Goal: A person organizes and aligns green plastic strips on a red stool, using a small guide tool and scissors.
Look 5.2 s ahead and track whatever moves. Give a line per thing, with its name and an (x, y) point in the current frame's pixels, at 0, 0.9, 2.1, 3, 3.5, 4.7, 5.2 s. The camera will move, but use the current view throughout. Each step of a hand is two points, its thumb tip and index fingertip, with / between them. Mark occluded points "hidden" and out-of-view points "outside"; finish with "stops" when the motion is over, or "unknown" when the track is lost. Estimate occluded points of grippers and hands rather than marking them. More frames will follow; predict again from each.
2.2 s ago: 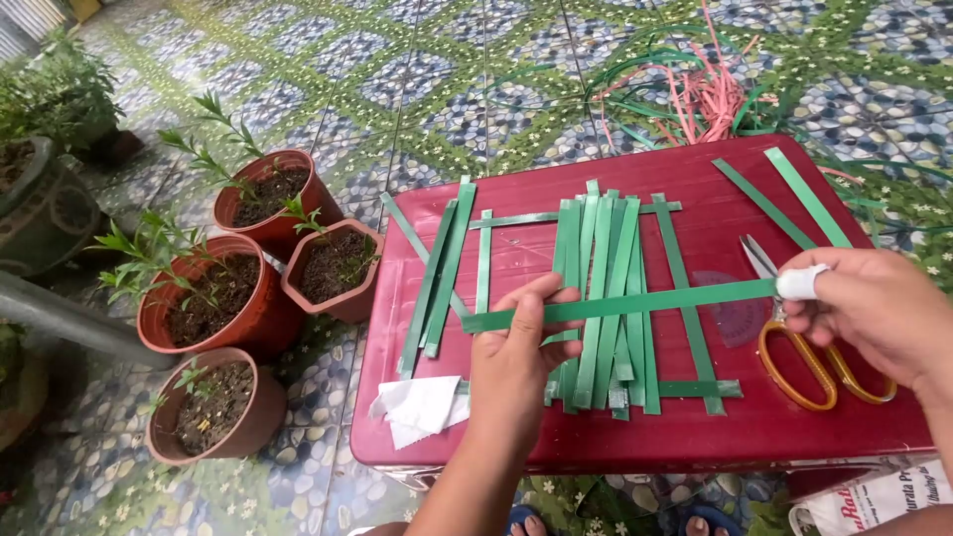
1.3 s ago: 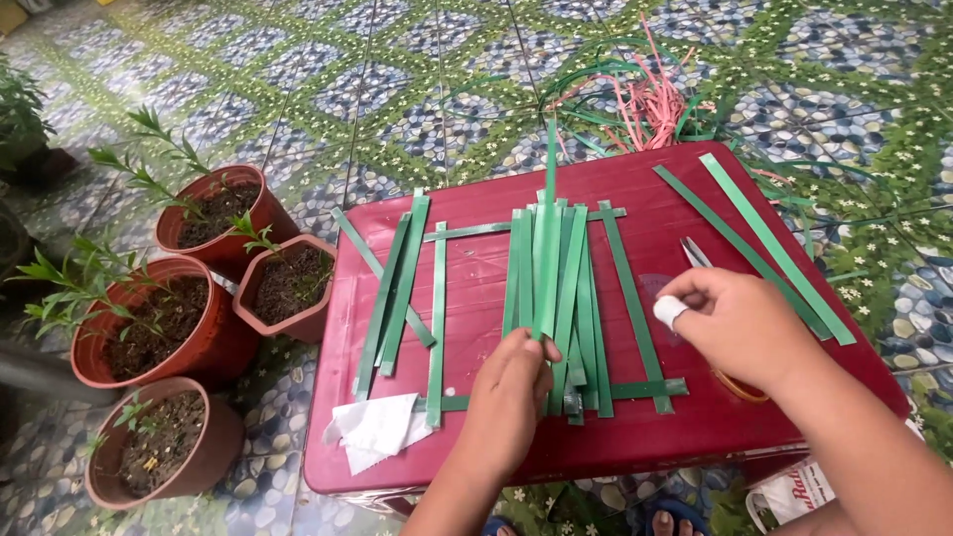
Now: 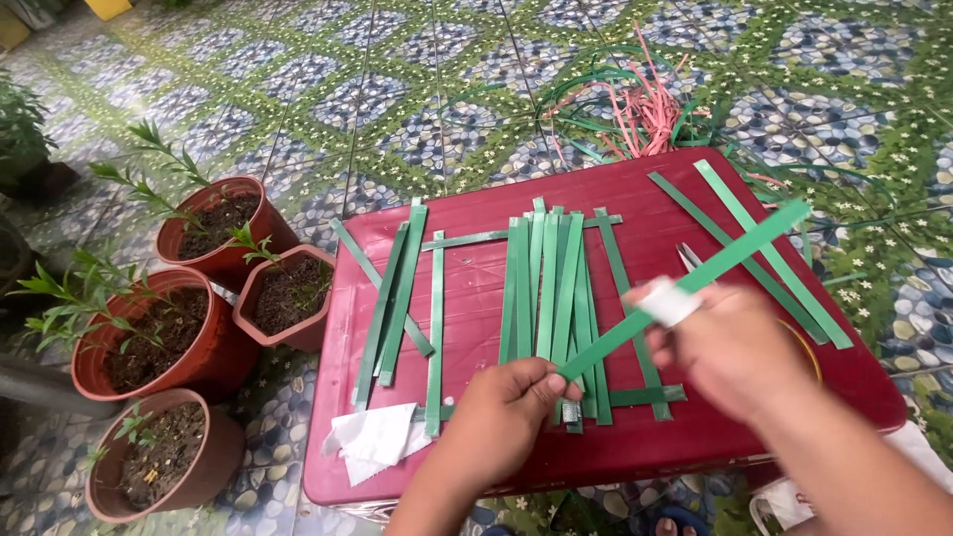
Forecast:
green plastic strip: (679, 292) (701, 259) (651, 280) (666, 277) (681, 274) (666, 262) (562, 250)
left hand: (558, 377)/(578, 401) (559, 374)/(588, 392) (510, 350)/(517, 330) (541, 364)/(541, 360) (570, 373)/(565, 371) (587, 376)/(594, 387) (570, 370)/(566, 355)
right hand: (657, 308)/(632, 303) (598, 362)/(586, 345) (748, 225)/(689, 245) (694, 272)/(681, 261) (573, 369)/(567, 362) (614, 322)/(608, 328) (602, 371)/(580, 364)

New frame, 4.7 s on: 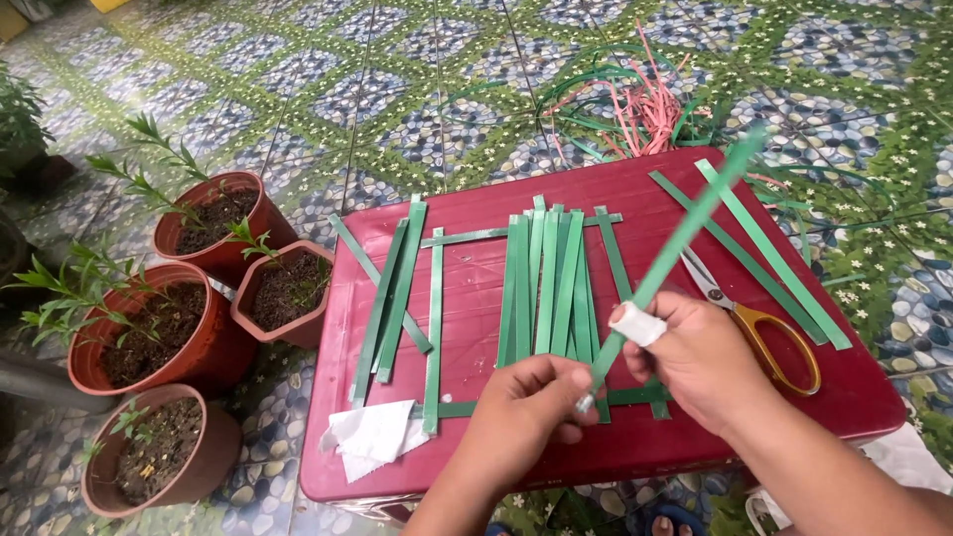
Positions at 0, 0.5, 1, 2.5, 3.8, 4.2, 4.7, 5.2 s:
green plastic strip: (667, 261) (563, 248) (545, 263) (537, 255) (549, 242) stops
small translucent protractor: (666, 308) (666, 308) (666, 308) (620, 323) (584, 345) stops
left hand: (586, 373)/(593, 385) (569, 368)/(565, 353) (562, 367)/(552, 336) (555, 364)/(552, 344) (563, 371)/(564, 347) stops
right hand: (613, 321)/(608, 326) (602, 370)/(580, 362) (665, 308)/(683, 278) (623, 330)/(607, 322) (584, 372)/(562, 348) (580, 372)/(561, 353) (580, 374)/(564, 364) (579, 376)/(565, 369)

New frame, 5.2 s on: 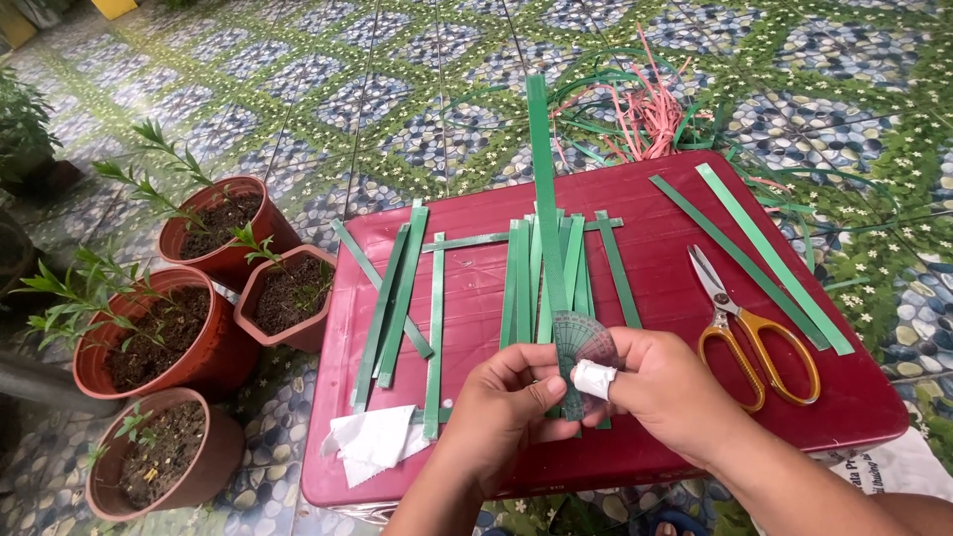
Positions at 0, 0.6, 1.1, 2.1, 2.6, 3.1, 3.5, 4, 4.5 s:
green plastic strip: (551, 243) (540, 262) (516, 280) (515, 282) (513, 284) (500, 297) (564, 312) (582, 316) (580, 319)
small translucent protractor: (582, 357) (579, 365) (567, 378) (567, 379) (567, 380) (567, 375) (616, 318) (602, 327) (602, 327)
left hand: (561, 383)/(560, 358) (553, 372)/(555, 360) (531, 356)/(549, 366) (529, 357)/(526, 393) (527, 361)/(525, 392) (509, 358)/(539, 364) (548, 382)/(566, 412) (562, 389)/(561, 426) (563, 391)/(554, 427)
right hand: (579, 382)/(566, 375) (573, 384)/(573, 389) (560, 404)/(565, 415) (557, 403)/(563, 416) (558, 407)/(564, 418) (569, 400)/(559, 392) (604, 339)/(592, 325) (591, 348)/(582, 339) (591, 347)/(586, 343)

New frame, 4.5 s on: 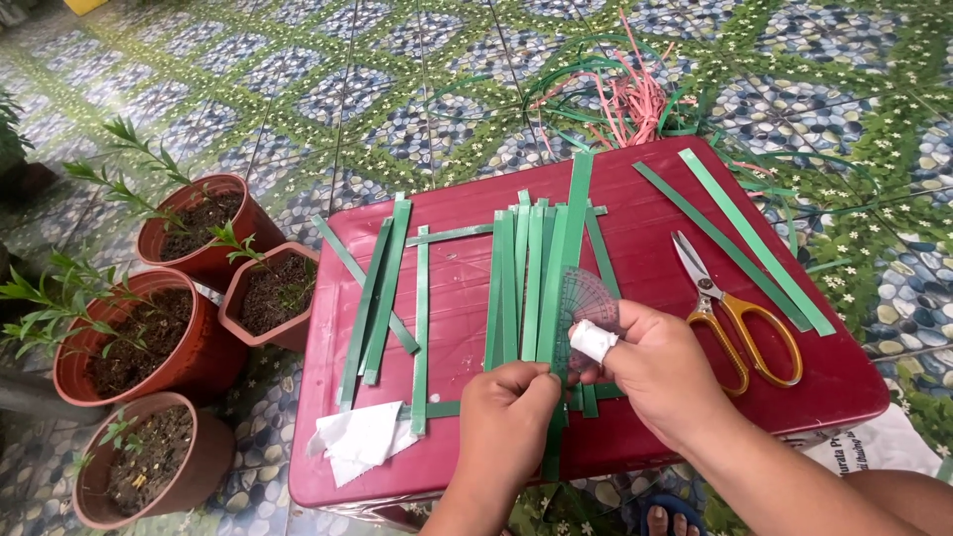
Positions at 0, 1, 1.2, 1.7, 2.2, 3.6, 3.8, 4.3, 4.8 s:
green plastic strip: (564, 310) (564, 318) (564, 319) (567, 319) (538, 369) (566, 398) stops
small translucent protractor: (587, 317) (584, 319) (584, 319) (587, 319) (551, 356) (590, 312) stops
left hand: (549, 383)/(541, 419) (549, 387)/(530, 420) (550, 385)/(529, 418) (551, 389)/(531, 421) (514, 348)/(535, 336) (557, 386)/(538, 424) (554, 383)/(560, 418) (557, 386)/(541, 425) (558, 385)/(545, 424)
right hand: (576, 338)/(571, 333) (577, 343)/(567, 333) (577, 344)/(567, 332) (583, 344)/(572, 332) (546, 379)/(544, 378) (579, 332)/(573, 329) stops

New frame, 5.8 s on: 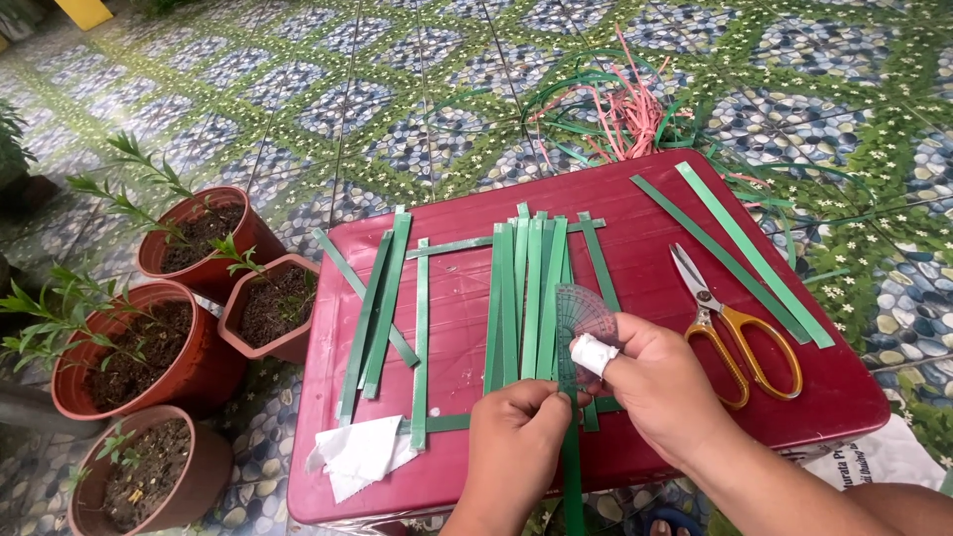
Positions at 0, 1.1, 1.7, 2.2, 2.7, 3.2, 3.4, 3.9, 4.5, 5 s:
green plastic strip: (569, 417) (504, 390) (563, 354) (563, 374) (571, 354) (604, 362) (610, 364) (606, 375) (584, 381) (585, 343)
small translucent protractor: (585, 332) (656, 307) stops
left hand: (559, 401)/(585, 422) (492, 343)/(503, 327) (517, 344)/(531, 327) (550, 378)/(543, 360) (530, 361)/(555, 359) (540, 368)/(535, 371) (537, 369)/(522, 381) (552, 373)/(526, 393) (532, 374)/(510, 411) (514, 359)/(499, 387)
right hand: (576, 350)/(570, 340) (660, 312)/(665, 268) (573, 371)/(564, 381) (591, 381)/(581, 370) (596, 333)/(588, 344) (593, 342)/(596, 347) (612, 357)/(598, 358) (592, 350)/(595, 360) (598, 367)/(605, 368) (632, 350)/(616, 343)

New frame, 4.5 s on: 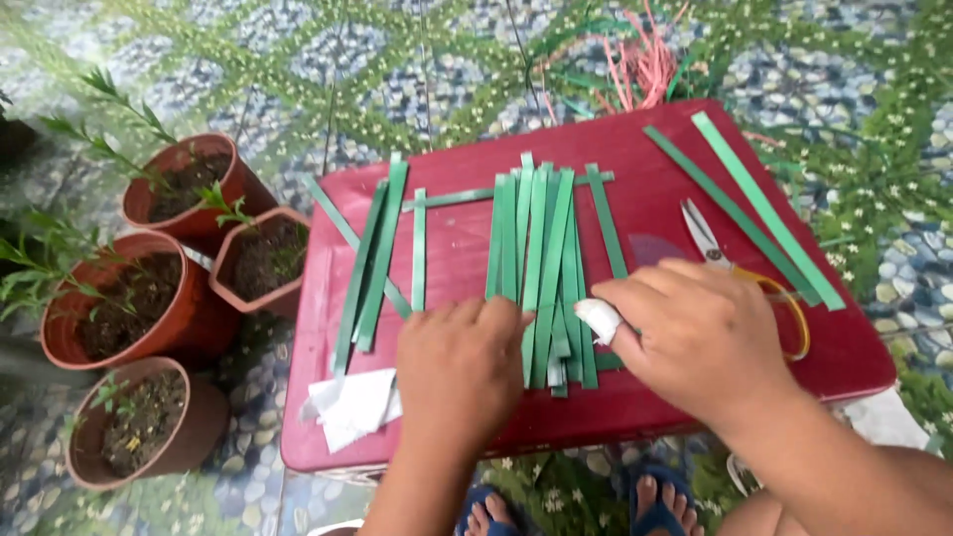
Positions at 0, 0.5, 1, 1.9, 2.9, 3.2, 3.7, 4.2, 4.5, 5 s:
green plastic strip: (581, 316) (586, 271) (566, 303) (537, 271) (507, 249) (509, 255) stops
dark green plastic strip: (360, 275) (360, 275) (360, 275) (360, 275) (360, 275) (360, 275) (352, 258) (350, 258) (499, 224) (650, 222)
left hand: (527, 311)/(503, 348) (508, 294)/(492, 323) (531, 302)/(513, 324) (549, 306)/(543, 289) (547, 299)/(506, 277) (541, 313)/(513, 283) (364, 272)/(335, 250) (333, 290)/(334, 255) (468, 271)/(477, 252) (557, 326)/(561, 329)
right hand: (596, 303)/(604, 305) (632, 288)/(615, 281) (610, 297)/(590, 282) (558, 346)/(549, 271) (587, 307)/(564, 262) (587, 306)/(563, 268) (590, 298)/(568, 263) (593, 295)/(573, 263) (600, 301)/(569, 260) (607, 264)/(591, 258)

